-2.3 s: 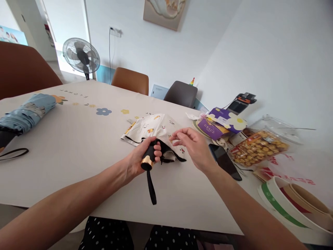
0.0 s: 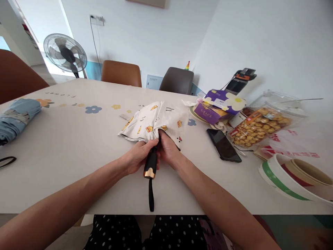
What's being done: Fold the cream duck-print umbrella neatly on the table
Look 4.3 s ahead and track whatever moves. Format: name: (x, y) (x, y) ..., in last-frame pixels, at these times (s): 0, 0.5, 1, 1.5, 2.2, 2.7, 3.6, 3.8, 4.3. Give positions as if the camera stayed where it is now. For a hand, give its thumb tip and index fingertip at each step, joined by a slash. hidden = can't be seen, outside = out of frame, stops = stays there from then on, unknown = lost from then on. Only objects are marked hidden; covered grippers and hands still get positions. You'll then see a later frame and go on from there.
cream duck-print umbrella: (155, 127) (154, 128) (137, 127) (138, 126) (142, 126) (137, 127) (138, 126) (142, 126) (147, 128)
left hand: (159, 140)/(159, 149) (157, 143)/(156, 148) (144, 134)/(142, 137) (146, 136)/(145, 138) (151, 140)/(149, 141) (150, 138)/(149, 140) (149, 137)/(148, 140) (153, 137)/(152, 141) (158, 139)/(159, 147)

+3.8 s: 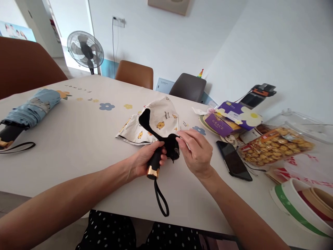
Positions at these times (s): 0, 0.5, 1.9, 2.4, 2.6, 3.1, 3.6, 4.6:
cream duck-print umbrella: (155, 130) (160, 133) (157, 136) (159, 135) (157, 137) (152, 139) (148, 137) (150, 140)
left hand: (165, 142)/(163, 146) (169, 146)/(170, 154) (167, 150)/(164, 154) (167, 150)/(164, 154) (167, 152)/(165, 155) (167, 146)/(164, 153) stops
right hand: (177, 141)/(173, 135) (170, 154)/(167, 147) (177, 122)/(171, 116) (158, 105)/(159, 109) (154, 93)/(162, 100) (133, 118)/(136, 121) (129, 105)/(133, 108) (147, 135)/(147, 140)

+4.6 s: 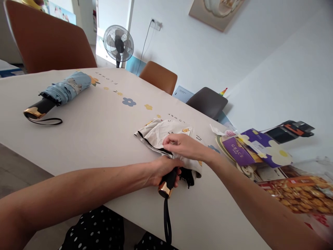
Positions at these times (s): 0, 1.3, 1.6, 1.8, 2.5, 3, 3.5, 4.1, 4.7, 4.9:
cream duck-print umbrella: (170, 149) (171, 147) (171, 148) (173, 147) (179, 148) (185, 145) (183, 145) (178, 143) (176, 143) (174, 143)
left hand: (186, 163)/(181, 167) (184, 166)/(180, 168) (185, 163)/(180, 167) (185, 162)/(181, 165) (188, 161)/(182, 166) (189, 157)/(185, 163) (189, 158)/(185, 163) (188, 154)/(186, 162) (187, 156)/(184, 163) (187, 157)/(184, 163)
right hand: (170, 144)/(167, 148) (134, 130)/(142, 118) (150, 113)/(155, 105) (191, 130)/(189, 122) (212, 172)/(211, 171) (210, 174)/(209, 168) (221, 161)/(214, 163) (202, 146)/(195, 146) (193, 155)/(186, 141) (194, 146)/(190, 142)

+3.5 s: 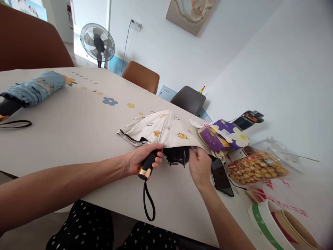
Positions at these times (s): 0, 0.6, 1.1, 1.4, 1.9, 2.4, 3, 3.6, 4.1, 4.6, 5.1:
cream duck-print umbrella: (160, 135) (155, 134) (152, 134) (151, 135) (153, 135) (154, 135) (154, 136) (151, 138) stops
right hand: (191, 146)/(187, 149) (174, 135)/(170, 136) (167, 143)/(160, 131) (169, 135)/(165, 132) (178, 133)/(171, 138) (170, 138)/(169, 129) (165, 116)/(163, 121) (157, 127)/(151, 120) (165, 162)/(167, 158) (164, 151)/(164, 147) (165, 156)/(163, 148)

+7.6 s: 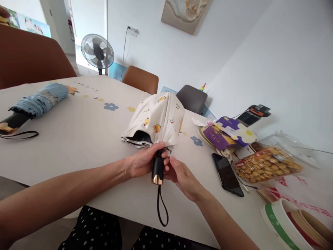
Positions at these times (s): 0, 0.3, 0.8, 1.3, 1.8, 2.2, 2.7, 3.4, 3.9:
cream duck-print umbrella: (157, 131) (156, 136) (161, 144) (177, 145) (178, 144) (176, 144) (180, 146) (173, 143) (171, 144)
left hand: (166, 142)/(163, 156) (169, 150)/(169, 161) (181, 186)/(173, 200) (159, 147)/(159, 132) (144, 134)/(152, 126) (139, 138)/(141, 136) (136, 136)/(142, 131) (158, 119)/(153, 119) (156, 124)/(156, 117)
right hand: (170, 154)/(161, 164) (167, 150)/(170, 164) (165, 157)/(161, 161) (172, 153)/(171, 157) (175, 152)/(176, 156) (174, 153)/(175, 158) (174, 154)/(175, 159) (172, 154)/(174, 159) (170, 156)/(172, 160)

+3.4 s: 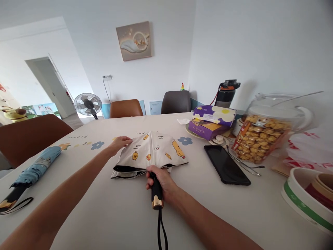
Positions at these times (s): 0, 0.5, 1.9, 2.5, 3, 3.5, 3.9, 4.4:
left hand: (133, 139)/(132, 141) (132, 145)/(133, 138) (169, 153)/(173, 151) (138, 134)/(150, 127) (121, 149)/(126, 140) (117, 155)/(123, 147) (122, 155)/(132, 152) (118, 157)/(128, 157)
right hand: (148, 168)/(150, 172) (145, 170)/(148, 173) (145, 172)/(148, 173) (144, 172)/(147, 176) (143, 173)/(146, 175) (144, 172)/(148, 175) (144, 172)/(149, 174) (150, 161)/(150, 167)

